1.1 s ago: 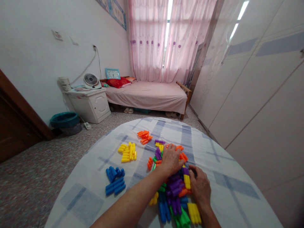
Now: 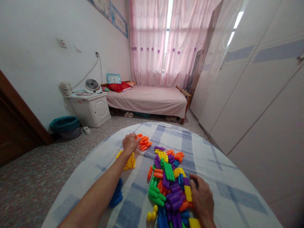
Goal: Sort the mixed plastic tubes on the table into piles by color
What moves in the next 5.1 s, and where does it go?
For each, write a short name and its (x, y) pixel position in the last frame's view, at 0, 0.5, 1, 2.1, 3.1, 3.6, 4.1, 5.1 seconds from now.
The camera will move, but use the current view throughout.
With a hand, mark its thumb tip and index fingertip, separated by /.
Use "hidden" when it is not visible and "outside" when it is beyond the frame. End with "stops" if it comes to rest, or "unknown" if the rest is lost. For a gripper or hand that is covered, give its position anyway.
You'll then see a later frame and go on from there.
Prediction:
orange tube block: (138, 137) (136, 140) (134, 143) stops
orange tube block: (179, 156) (179, 156) (182, 154) (175, 155) (145, 139) stops
left hand: (140, 138)/(136, 139) (140, 142)/(139, 141) (185, 159)/(180, 150) (175, 159)/(179, 152) (145, 138)/(143, 137) (177, 153)/(175, 150) (178, 154)/(179, 151) (160, 146)/(162, 142)

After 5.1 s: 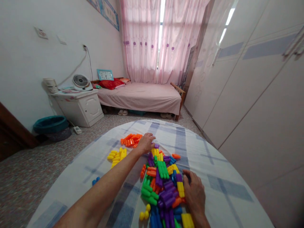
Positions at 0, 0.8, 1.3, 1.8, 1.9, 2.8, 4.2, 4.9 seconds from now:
small orange tube block: (176, 156) (176, 156) (176, 156) (165, 144) (159, 142) (148, 143) stops
heap of mixed tube blocks: (163, 186) (165, 189) (165, 191) (165, 191) (165, 191) (166, 192) (165, 182) (164, 181)
left hand: (154, 143)/(156, 140) (172, 161)/(173, 160) (175, 155)/(175, 151) (163, 148)/(164, 145) (157, 144)/(158, 142) (151, 175)/(152, 166) (163, 212)/(157, 175) (162, 196)/(156, 167)
right hand: (186, 176)/(184, 172) (185, 176)/(183, 172) (185, 175)/(182, 172) (185, 175)/(183, 172) (185, 175)/(183, 172) (183, 195)/(186, 181) (184, 168)/(182, 162) unknown

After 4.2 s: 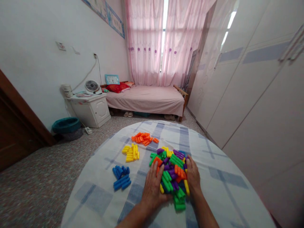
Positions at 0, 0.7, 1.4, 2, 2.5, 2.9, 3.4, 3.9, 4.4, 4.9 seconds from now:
green tube block: (177, 161) (177, 161) (177, 161) (177, 161) (177, 161) (177, 161) (177, 161) (177, 161) (177, 161) (175, 152)
purple tube block: (160, 151) (160, 151) (159, 141) (168, 153) (169, 157) (169, 157) (169, 157) (169, 157) (169, 157) hidden
left hand: (170, 195)/(165, 165) (169, 180)/(163, 159) (161, 146)/(161, 144) (168, 156)/(169, 159) (151, 158)/(154, 155) (153, 161)/(155, 157) (154, 159)/(155, 153) (148, 155)/(150, 153) (153, 157)/(155, 153) (152, 155)/(155, 153)

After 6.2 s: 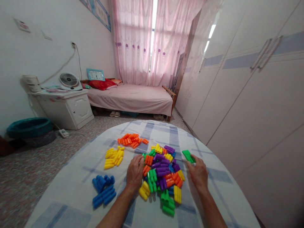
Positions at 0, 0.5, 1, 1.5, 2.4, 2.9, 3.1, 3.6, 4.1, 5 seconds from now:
green tube block: (188, 156) (191, 161) (191, 161) (185, 153) (182, 150) stops
yellow tube block: (181, 175) (181, 175) (183, 178) (184, 178) (181, 168) (167, 172) (176, 167) (189, 179) (190, 183) (192, 183)
purple tube block: (176, 167) (176, 167) (177, 172) (177, 172) (174, 165) (159, 171) (153, 164) (142, 158) hidden hidden
left hand: (143, 159)/(145, 157) (143, 159)/(145, 157) (143, 159)/(145, 157) (143, 159)/(146, 157) (146, 161)/(148, 156) (159, 175)/(161, 164) (152, 167)/(154, 162) (140, 157)/(141, 156) (140, 156)/(142, 155) (140, 157)/(143, 156)
right hand: (189, 161)/(190, 155) (186, 169)/(183, 169) (185, 174)/(184, 174) (187, 161)/(187, 157) (180, 170)/(177, 166) (167, 175)/(165, 169) (177, 169)/(175, 164) (192, 178)/(187, 178) (189, 176)/(187, 178) (179, 159)/(177, 155)

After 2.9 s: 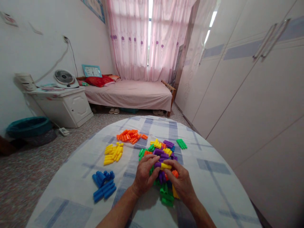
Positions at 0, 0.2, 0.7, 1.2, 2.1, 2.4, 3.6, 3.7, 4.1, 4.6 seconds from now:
yellow tube block: (166, 166) (175, 161) (188, 172) (189, 175) (191, 175) (191, 175) hidden hidden hidden hidden
purple tube block: (158, 165) (152, 158) (141, 153) hidden hidden hidden hidden hidden hidden hidden
purple tube block: hidden hidden (174, 158) (174, 158) (174, 158) (174, 158) (176, 159) (183, 160) (194, 174) (193, 172)
left hand: (158, 169)/(160, 158) (151, 161)/(152, 157) (139, 152)/(140, 151) (139, 152)/(141, 150) (139, 152)/(142, 151) (140, 152)/(142, 150) (146, 155)/(148, 152) (145, 155)/(147, 152) (142, 154)/(144, 151) (142, 155)/(144, 151)
right hand: (166, 169)/(164, 163) (176, 163)/(174, 158) (191, 171)/(186, 171) (188, 169)/(186, 171) (178, 153)/(176, 149) (192, 164)/(191, 162) (176, 161)/(173, 154) (182, 162)/(180, 156) (194, 175)/(192, 169) (170, 146)/(169, 140)

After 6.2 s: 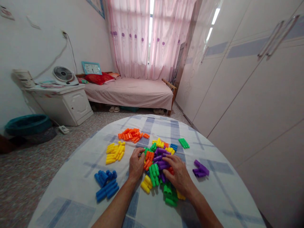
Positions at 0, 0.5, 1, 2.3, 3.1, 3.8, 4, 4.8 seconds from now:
purple tube block: (163, 165) (181, 153) (198, 162) hidden (197, 165) stops
purple tube block: hidden (163, 152) (163, 152) (191, 160) (198, 163) (193, 164) stops
purple tube block: hidden (163, 175) (163, 175) (163, 175) (163, 175) (163, 175) (164, 175) (182, 154)
right hand: (165, 170)/(162, 159) (183, 158)/(180, 152) (197, 160)/(198, 158) (191, 163)/(187, 155) (197, 164)/(195, 160) (184, 160)/(183, 156) (168, 167)/(165, 159) (183, 159)/(181, 154)

